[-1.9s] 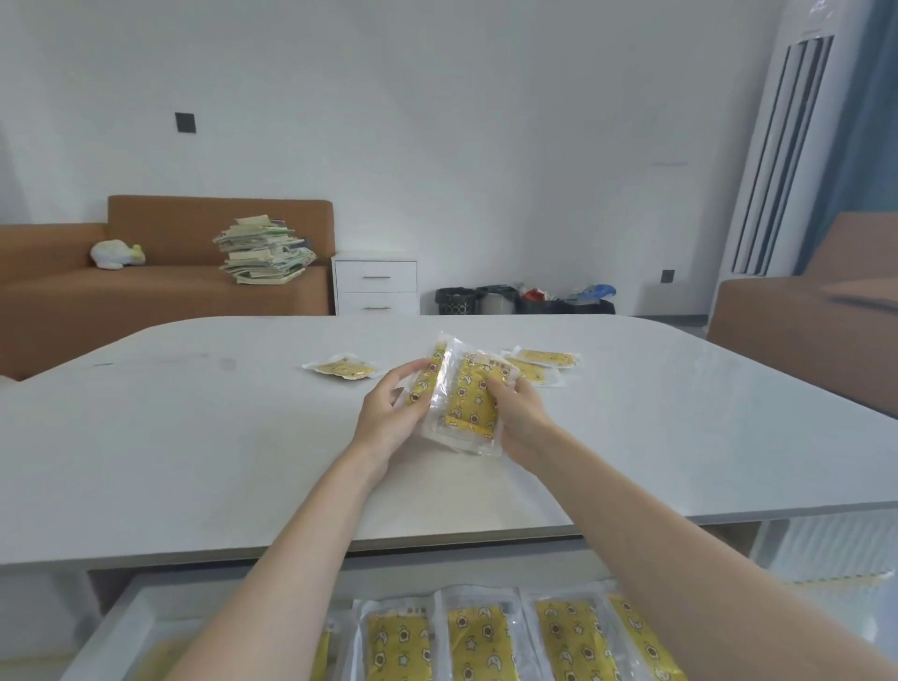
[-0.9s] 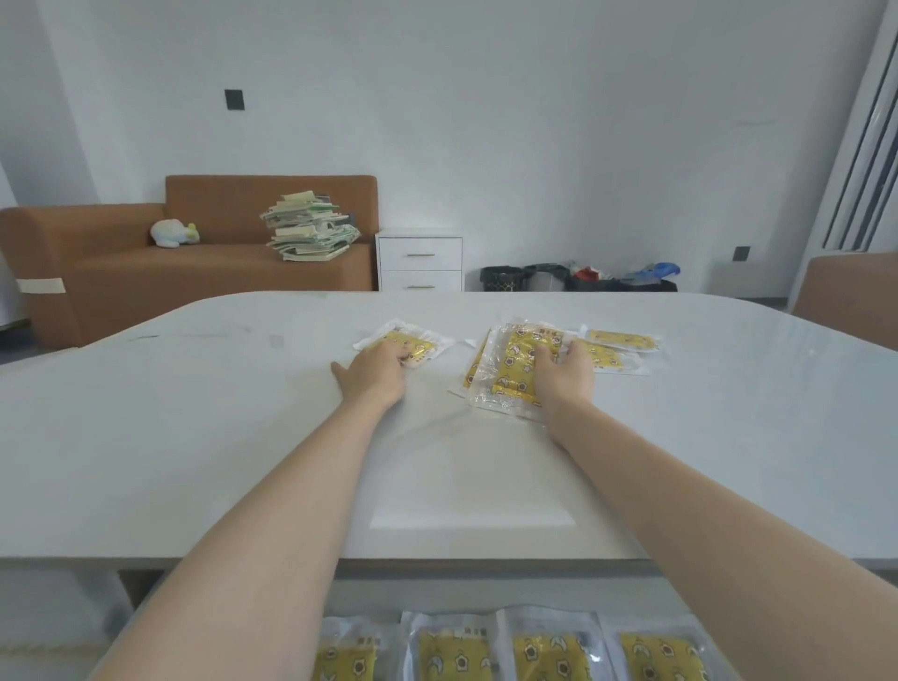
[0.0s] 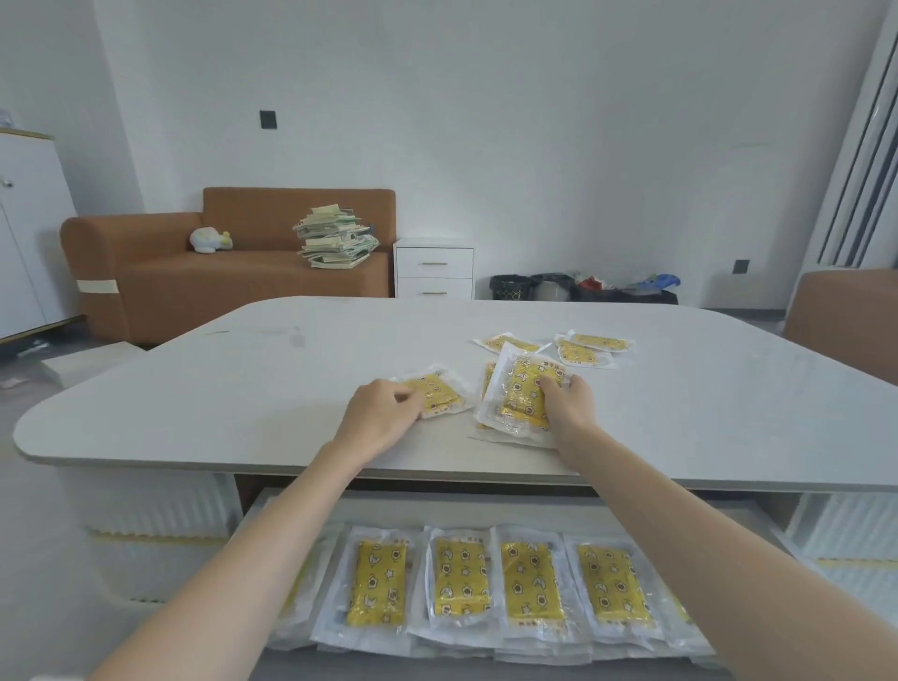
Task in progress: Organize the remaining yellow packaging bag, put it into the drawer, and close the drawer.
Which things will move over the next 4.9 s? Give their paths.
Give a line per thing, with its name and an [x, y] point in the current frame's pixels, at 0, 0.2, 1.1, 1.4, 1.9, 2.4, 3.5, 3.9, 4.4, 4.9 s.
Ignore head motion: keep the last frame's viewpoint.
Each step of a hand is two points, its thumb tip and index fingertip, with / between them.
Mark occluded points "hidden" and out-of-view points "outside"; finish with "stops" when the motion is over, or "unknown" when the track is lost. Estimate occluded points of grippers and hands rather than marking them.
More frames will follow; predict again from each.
stack of yellow packets: [523, 392] [519, 401] [534, 389] [518, 385] [522, 369] [509, 371] [490, 511] [445, 576] [392, 562] [392, 561]
yellow packet: [434, 393] [442, 395] [446, 369] [456, 376] [430, 361] [436, 369] [346, 543] [311, 609] [275, 585] [287, 587]
left hand: [413, 395]/[409, 426] [436, 380]/[402, 389] [452, 396]/[430, 382] [471, 387]/[455, 371] [444, 361]/[418, 344] [446, 371]/[437, 355] [380, 486]/[392, 465] [324, 568]/[345, 561] [279, 550]/[278, 516] [308, 642]/[343, 544]
right hand: [545, 375]/[549, 381] [539, 379]/[551, 376] [555, 368]/[563, 359] [526, 375]/[540, 347] [523, 358]/[532, 357] [496, 396]/[506, 365] [493, 508]/[493, 507] [448, 578]/[447, 569] [399, 557]/[399, 546] [399, 554]/[403, 549]

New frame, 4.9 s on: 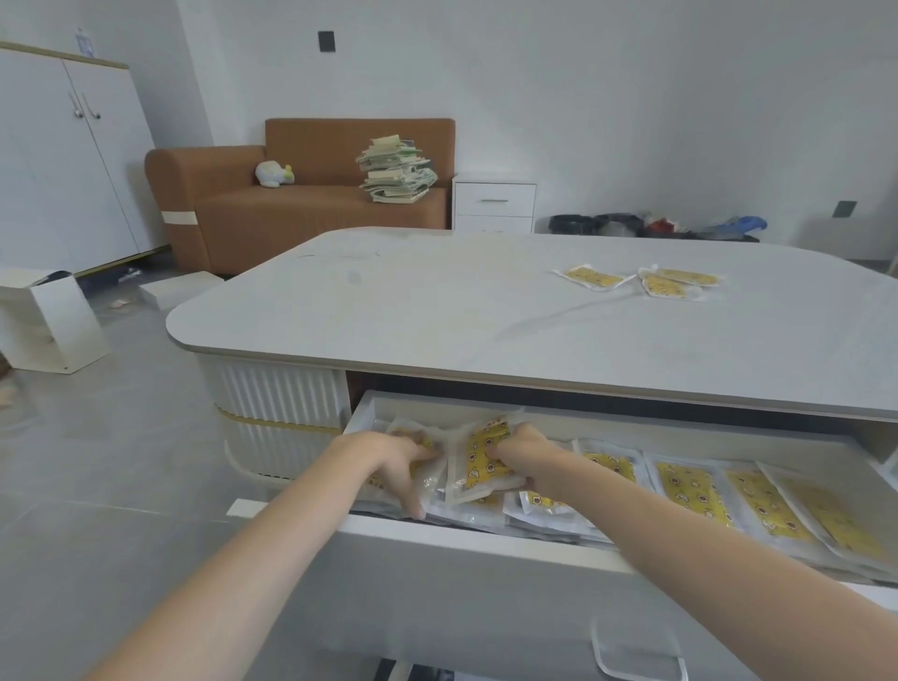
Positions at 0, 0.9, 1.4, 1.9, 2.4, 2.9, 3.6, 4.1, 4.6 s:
stack of yellow packets: [484, 458] [478, 463] [485, 463] [494, 464] [557, 469] [549, 480] [546, 484] [553, 474] [553, 474]
yellow packet: [411, 461] [392, 474] [405, 475] [441, 482] [475, 479] [472, 475] [469, 477] [461, 469] [461, 469]
left hand: [417, 512]/[438, 442] [446, 479]/[438, 430] [456, 492]/[439, 436] [453, 521]/[449, 418] [485, 528]/[516, 442] [465, 527]/[497, 442] [479, 532]/[499, 440] [526, 440]/[531, 409] [593, 328]/[595, 307]
right hand: [492, 452]/[492, 450] [493, 433]/[506, 448] [522, 447]/[517, 452] [537, 446]/[525, 450] [603, 470]/[602, 468] [555, 532]/[524, 463] [535, 534]/[522, 477] [597, 425]/[583, 422] [673, 334]/[664, 313]

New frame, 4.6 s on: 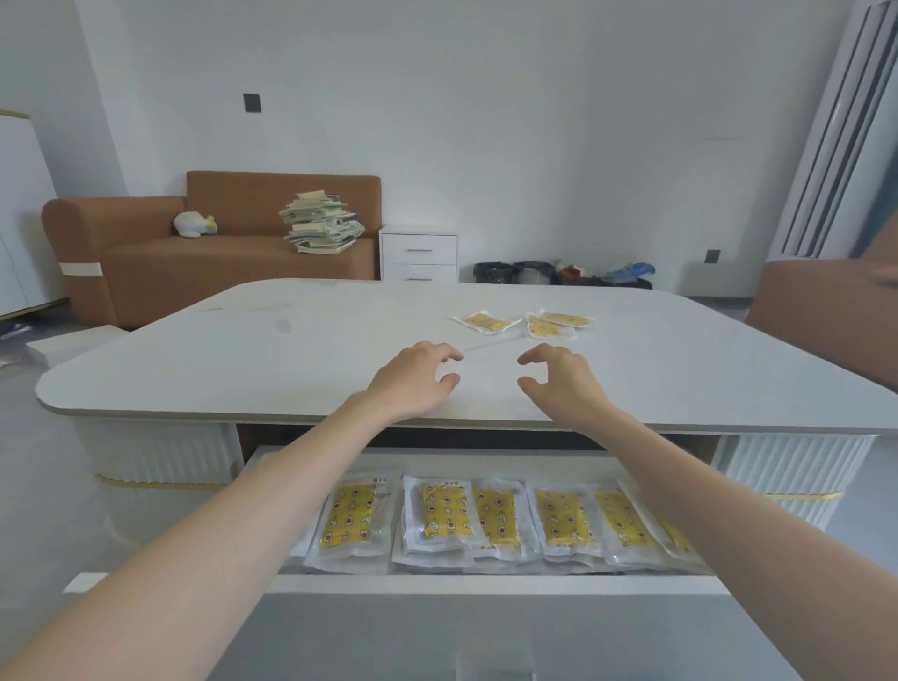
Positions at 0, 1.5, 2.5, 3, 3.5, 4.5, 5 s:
yellow packet: [485, 323] [485, 332] [439, 376] [441, 375] [439, 373] [427, 366] [439, 388]
yellow packet: [544, 327] [528, 333] [499, 388] [499, 388] [504, 396] [506, 400] [527, 417]
yellow packet: [565, 319] [554, 323] [518, 363] [530, 364] [501, 366] [500, 376] [526, 385]
left hand: [456, 370]/[462, 352] [497, 340]/[498, 331] [433, 355]/[437, 354] [455, 365]/[426, 342] [451, 366]/[417, 338] [431, 361]/[404, 322] [438, 377]/[431, 374]
right hand: [523, 371]/[519, 354] [520, 334]/[527, 326] [525, 348]/[529, 338] [513, 373]/[540, 357] [507, 364]/[514, 365] [485, 384]/[535, 358] [507, 391]/[528, 390]

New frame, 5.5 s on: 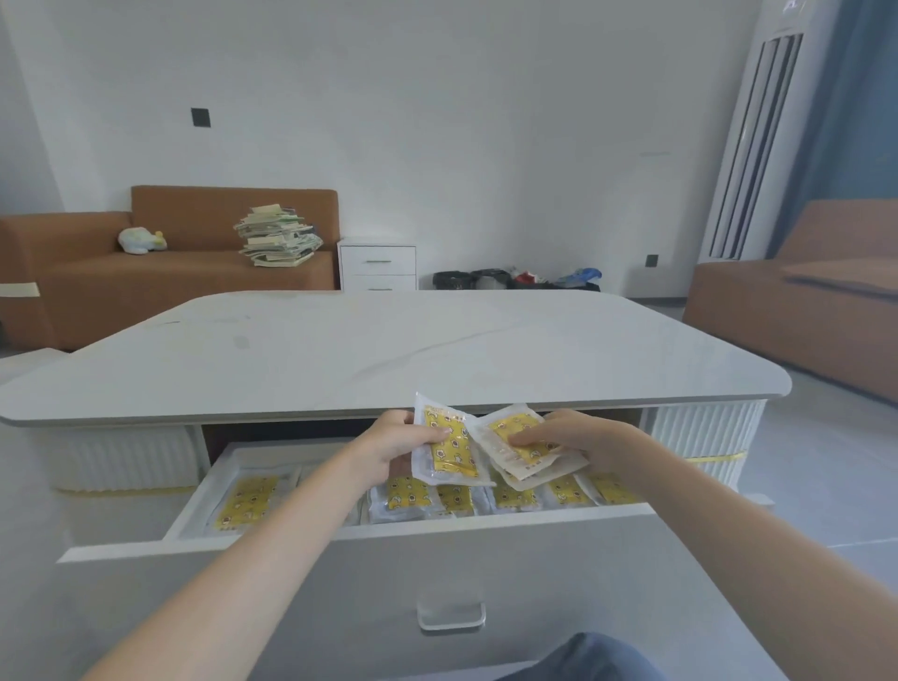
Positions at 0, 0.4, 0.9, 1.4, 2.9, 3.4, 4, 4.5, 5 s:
yellow packet: [449, 442] [484, 479] [487, 478] [494, 485] [493, 493] hidden hidden hidden hidden
yellow packet: [533, 463] [574, 480] [569, 488] [573, 488] [609, 489] hidden hidden hidden hidden
yellow packet: [519, 438] [565, 458] [563, 468] [566, 468] [605, 477] hidden hidden hidden hidden
white table drawer: [442, 520] [442, 520] [442, 520] [442, 520] [442, 520] [442, 520] [436, 515] [433, 490] [432, 466]
left hand: [449, 438]/[446, 436] [471, 478]/[476, 476] [468, 471]/[453, 454] [509, 486]/[509, 452] [552, 492]/[533, 441] [429, 445]/[439, 432] [389, 472]/[379, 427] [391, 447]/[369, 392] [381, 424]/[365, 393]
right hand: [507, 446]/[514, 452] [553, 465]/[566, 457] [557, 470]/[572, 458] [565, 471]/[578, 461] [588, 468]/[571, 450] [502, 453]/[495, 455] [439, 508]/[458, 460] [430, 471]/[450, 380] [432, 440]/[455, 394]

